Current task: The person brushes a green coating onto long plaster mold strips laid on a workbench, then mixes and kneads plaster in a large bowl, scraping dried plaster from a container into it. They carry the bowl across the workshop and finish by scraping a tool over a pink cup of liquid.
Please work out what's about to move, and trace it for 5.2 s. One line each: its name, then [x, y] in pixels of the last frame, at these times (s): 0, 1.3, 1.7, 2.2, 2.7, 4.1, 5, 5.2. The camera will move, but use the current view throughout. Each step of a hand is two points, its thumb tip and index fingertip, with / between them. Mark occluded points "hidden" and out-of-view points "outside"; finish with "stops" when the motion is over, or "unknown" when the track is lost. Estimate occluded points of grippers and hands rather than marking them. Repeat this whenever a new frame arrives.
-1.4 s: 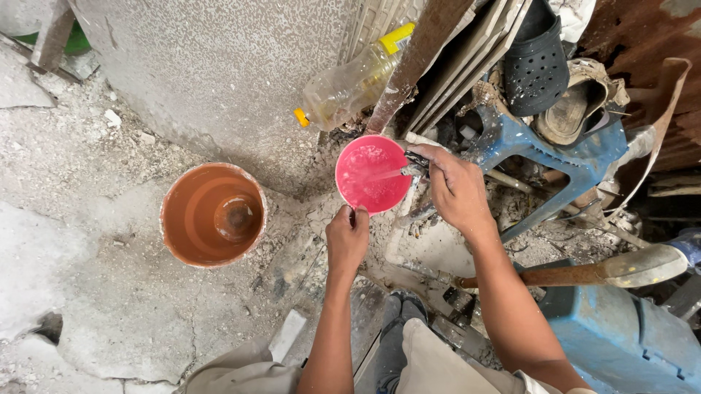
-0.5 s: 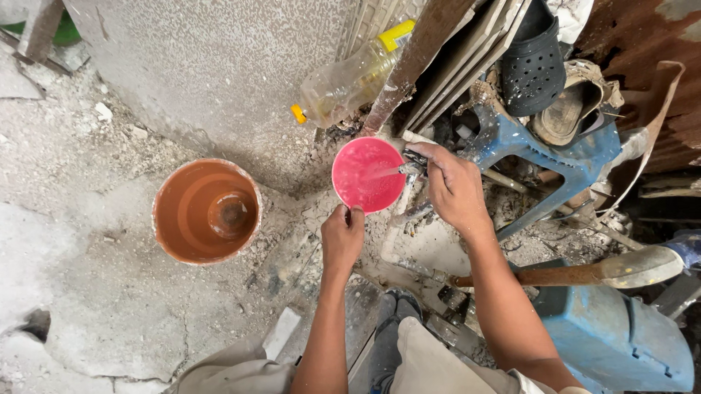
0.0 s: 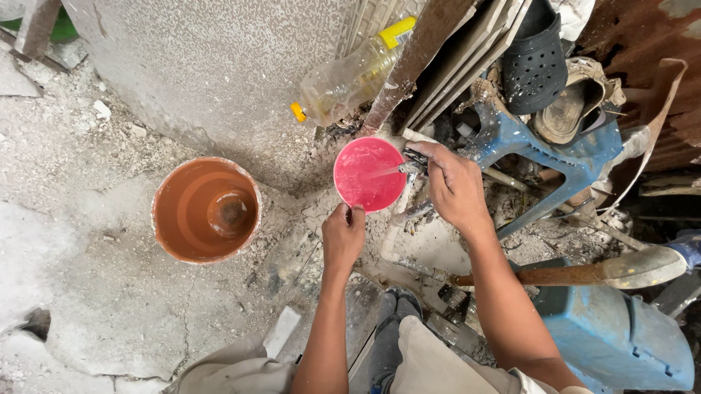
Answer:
pink plastic water dipper: [370, 174] [372, 177] [371, 176] [369, 176] [371, 176] [175, 258] [154, 239] [182, 220]
dark metal faucet handle: [416, 159] [418, 161] [417, 160] [415, 162] [413, 168] [318, 206] stops
left hand: [357, 206]/[357, 216] [358, 206]/[358, 220] [358, 206]/[356, 221] [357, 207]/[356, 220] [358, 206]/[356, 221] [196, 282]/[194, 298] [204, 262]/[187, 265] [223, 246]/[209, 245]
right hand: [435, 161]/[415, 144] [438, 165]/[417, 148] [441, 164]/[416, 149] [440, 166]/[416, 153] [441, 177]/[416, 175] [240, 219]/[232, 219] [284, 217]/[281, 209] [329, 228]/[316, 204]

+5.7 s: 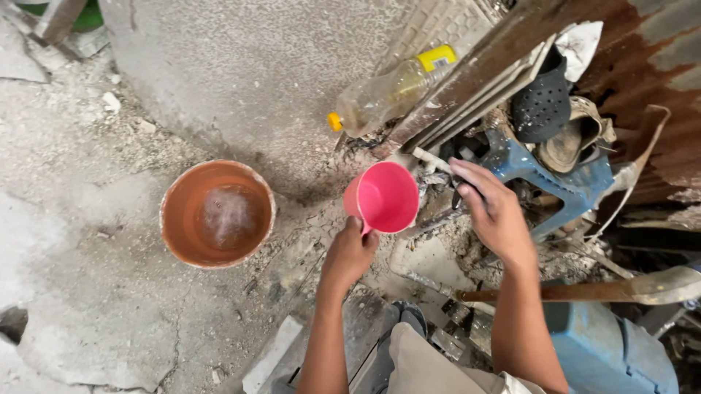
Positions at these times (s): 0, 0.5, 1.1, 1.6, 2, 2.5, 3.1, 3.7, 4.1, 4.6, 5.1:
pink plastic water dipper: [384, 198] [402, 194] [382, 188] [379, 188] [373, 190] [370, 191] [367, 192] [368, 194] [369, 194] [370, 193] [360, 193]
dark metal faucet handle: [458, 192] [450, 181] [441, 169] [441, 171] [440, 171] [439, 170] [440, 171] [440, 175] [438, 180] [443, 183] [448, 188]
left hand: [372, 229]/[360, 230] [395, 231]/[384, 231] [374, 222]/[366, 227] [372, 222]/[364, 229] [365, 221]/[358, 231] [361, 220]/[356, 231] [360, 219]/[353, 230] [361, 221]/[355, 232] [361, 221]/[354, 233] [361, 221]/[355, 233] [354, 223]/[345, 235]
right hand: [462, 185]/[451, 165] [460, 152]/[461, 129] [450, 160]/[448, 146] [460, 175]/[442, 158] [461, 176]/[442, 159] [461, 177]/[439, 159] [461, 177]/[440, 160] [460, 178]/[438, 163] [458, 180]/[435, 170] [460, 190]/[447, 201] [464, 191]/[448, 193]

